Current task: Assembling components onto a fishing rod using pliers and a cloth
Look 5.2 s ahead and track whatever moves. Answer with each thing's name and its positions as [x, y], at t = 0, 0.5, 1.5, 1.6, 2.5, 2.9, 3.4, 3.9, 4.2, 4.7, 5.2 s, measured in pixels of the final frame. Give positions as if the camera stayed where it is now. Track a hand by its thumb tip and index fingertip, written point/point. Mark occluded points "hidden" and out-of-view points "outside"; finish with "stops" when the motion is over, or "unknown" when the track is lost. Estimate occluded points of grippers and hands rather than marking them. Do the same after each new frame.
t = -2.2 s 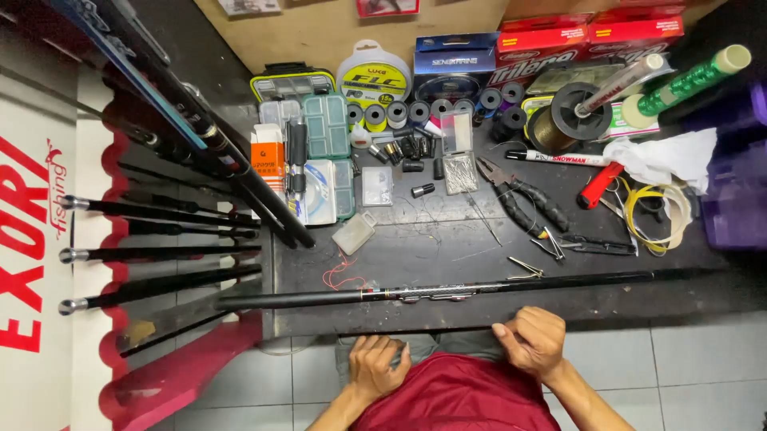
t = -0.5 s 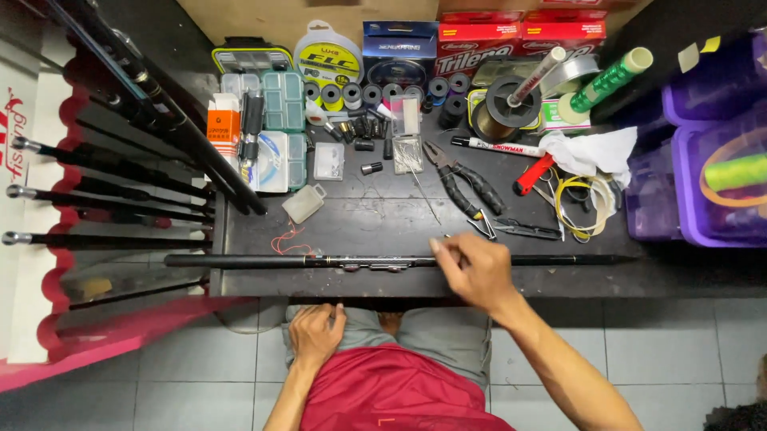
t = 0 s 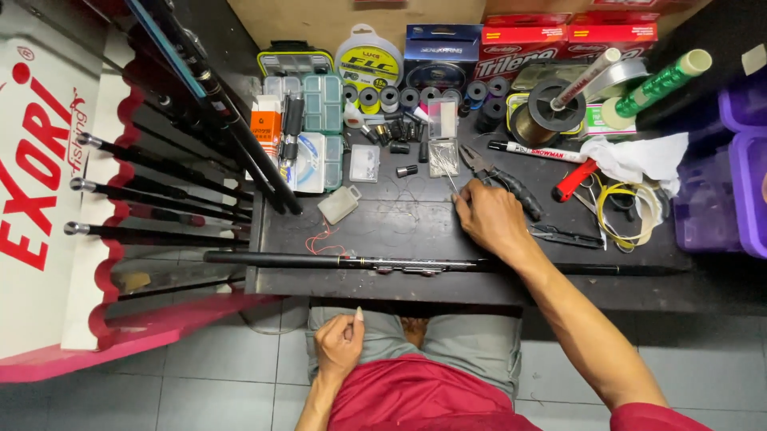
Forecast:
thin metal-tipped rod piece: [452, 182] [427, 248] [429, 269] [431, 266] [415, 270] [384, 278] [398, 270] [436, 257] [438, 264] [440, 277] [439, 290]
white cloth: [638, 158] [638, 158] [638, 158] [638, 158] [638, 158] [631, 158] [715, 141] [509, 240] [449, 248] [464, 234] [436, 257]
left hand: [358, 314]/[353, 335] [400, 262]/[396, 234] [385, 264]/[399, 251] [367, 257]/[388, 237] [419, 267]/[435, 269] [386, 294]/[395, 288] [396, 287]/[409, 285] [432, 271]/[446, 265] [438, 283]/[448, 287] [433, 290]/[449, 290] [431, 293]/[438, 302]
right hand: [458, 196]/[469, 201] [448, 265]/[444, 265] [468, 281]/[458, 283] [469, 279]/[460, 281] [500, 270]/[501, 264] [601, 185]/[644, 156] [732, 162]/[736, 145] [541, 259]/[515, 233] [458, 252]/[466, 228] [488, 231]/[491, 216] [448, 264]/[462, 243]

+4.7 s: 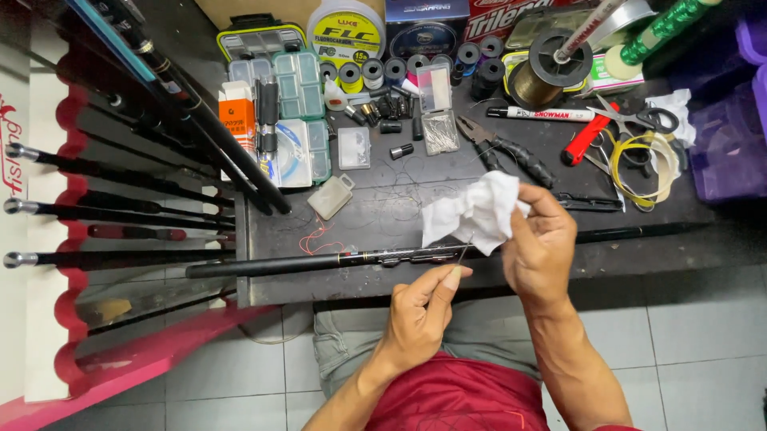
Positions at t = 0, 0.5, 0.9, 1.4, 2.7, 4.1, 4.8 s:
thin metal-tipped rod piece: [459, 262] [459, 277] [459, 288] [459, 271] hidden hidden [455, 275]
white cloth: [475, 212] [451, 241] [474, 241] [470, 253] [461, 260] [462, 264] [516, 225]
left hand: [454, 279]/[472, 276] [452, 281]/[460, 291] [450, 299]/[474, 310] [453, 292]/[471, 282] [451, 287]/[466, 292] [454, 285]/[456, 294] [444, 286]/[466, 308]
right hand: [508, 204]/[509, 186] [468, 246]/[481, 221] [498, 230]/[518, 216] [491, 240]/[481, 227] [477, 245]/[473, 244] [478, 248]/[473, 257] [539, 210]/[523, 216]

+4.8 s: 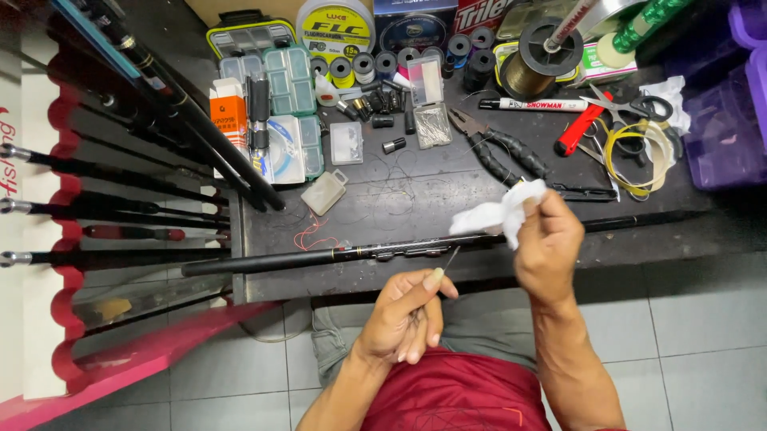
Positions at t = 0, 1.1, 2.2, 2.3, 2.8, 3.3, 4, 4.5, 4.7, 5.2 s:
thin metal-tipped rod piece: [446, 266] [425, 253] [455, 274] [456, 274] [457, 274] [456, 273] [410, 254] [398, 257] [392, 257] [383, 119]
white cloth: [501, 213] [684, 71] [655, 88] stops
left hand: [435, 277]/[457, 298] [423, 268]/[432, 255] [448, 288]/[462, 289] [448, 287]/[461, 288] [449, 287]/[463, 288] [448, 286]/[461, 292] [372, 268]/[386, 248] [348, 239]/[359, 239] [347, 228]/[356, 226] [371, 127]/[374, 119]
right hand: [528, 199]/[513, 205] [676, 93]/[709, 73] [458, 258]/[461, 268] [466, 251]/[461, 265] [464, 255]/[466, 265] [468, 248]/[475, 263] [478, 239]/[477, 269] [445, 270]/[440, 282] [434, 279]/[433, 289] [449, 141]/[446, 133]

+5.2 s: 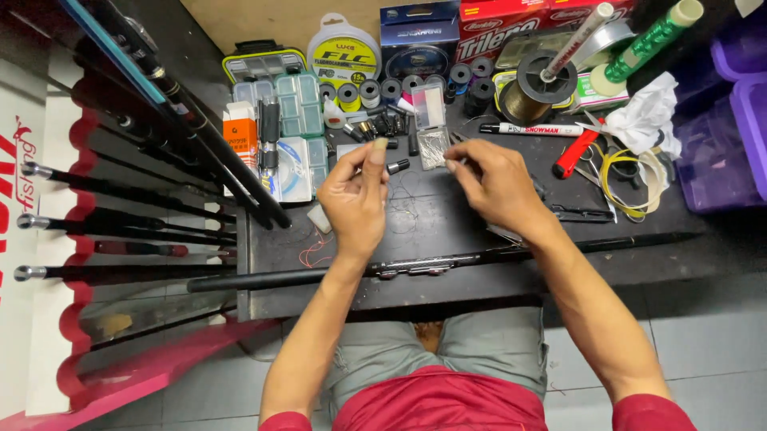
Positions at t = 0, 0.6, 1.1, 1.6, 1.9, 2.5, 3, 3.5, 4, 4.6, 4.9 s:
thin metal-tipped rod piece: [389, 144] hidden hidden [429, 127] hidden hidden hidden hidden [452, 133] [452, 134] hidden
left hand: [379, 151]/[381, 143] [401, 91]/[398, 80] [420, 113]/[422, 103] [429, 131]/[431, 119] [433, 130]/[439, 120] [434, 133]/[440, 118] [440, 135]/[447, 116] [438, 141]/[452, 122] [438, 147]/[443, 130] [434, 146]/[443, 129] [448, 151]/[454, 131]
right hand: [451, 164]/[448, 157] [436, 153]/[435, 140] [443, 138]/[437, 128] [454, 125]/[455, 99] [461, 127]/[465, 105] [454, 124]/[451, 112] [454, 129]/[456, 120] [453, 134]/[467, 119] [474, 125]/[478, 116] [475, 124]/[471, 114] [465, 140]/[456, 122]

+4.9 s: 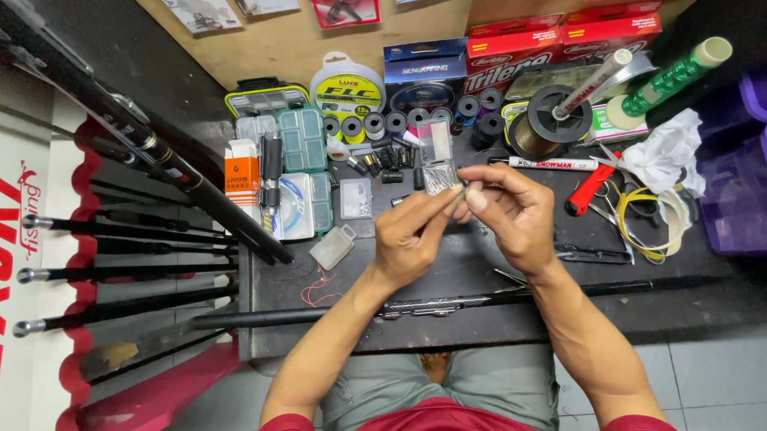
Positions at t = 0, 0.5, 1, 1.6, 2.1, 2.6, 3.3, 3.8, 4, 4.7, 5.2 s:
black-handled pliers: [495, 202] [495, 202] [495, 202] [495, 202] [495, 202] [495, 202] [498, 212] [504, 208] [506, 205] [580, 214] [629, 176]
left hand: [453, 207]/[459, 190] [451, 205]/[465, 193] [442, 202]/[459, 189] [446, 204]/[461, 193] [437, 198]/[446, 187] [434, 194]/[437, 179] stops
right hand: [471, 197]/[462, 176] [461, 200]/[458, 181] [460, 191]/[454, 190] [459, 191]/[455, 196] [479, 177]/[473, 180] [527, 214]/[525, 194] [513, 245]/[515, 197] [528, 239]/[514, 188] [530, 233]/[517, 187] [595, 203]/[615, 207] [694, 183]/[676, 166]

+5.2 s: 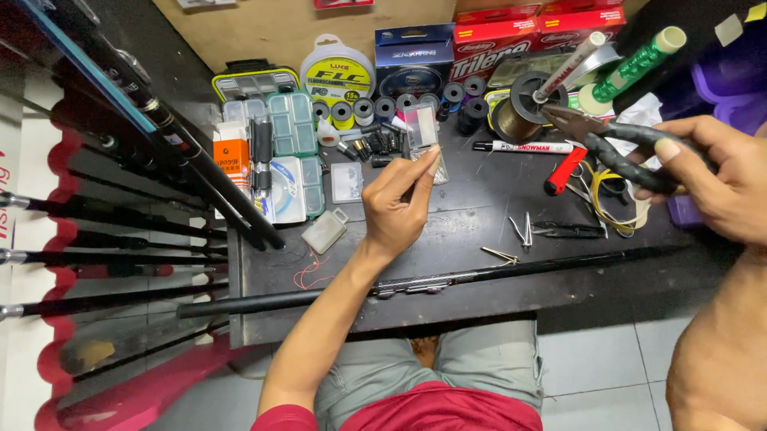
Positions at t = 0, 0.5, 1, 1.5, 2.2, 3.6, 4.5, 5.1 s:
black-handled pliers: [609, 140] [571, 130] [506, 114] [494, 149] [504, 175] [508, 180] [504, 200] [509, 220]
left hand: [435, 169]/[434, 150] [432, 168]/[430, 152] [425, 158]/[426, 140] [421, 165]/[421, 152] [433, 186]/[442, 174] [439, 178]/[442, 172] [444, 183]/[447, 179] [450, 200]/[457, 197]
right hand: [663, 147]/[646, 134] [582, 206]/[550, 145] [493, 140]/[475, 137] [475, 172]/[507, 169] [493, 206]/[529, 195] [531, 187]/[554, 199] [513, 203]/[540, 221] [492, 239]/[523, 251]

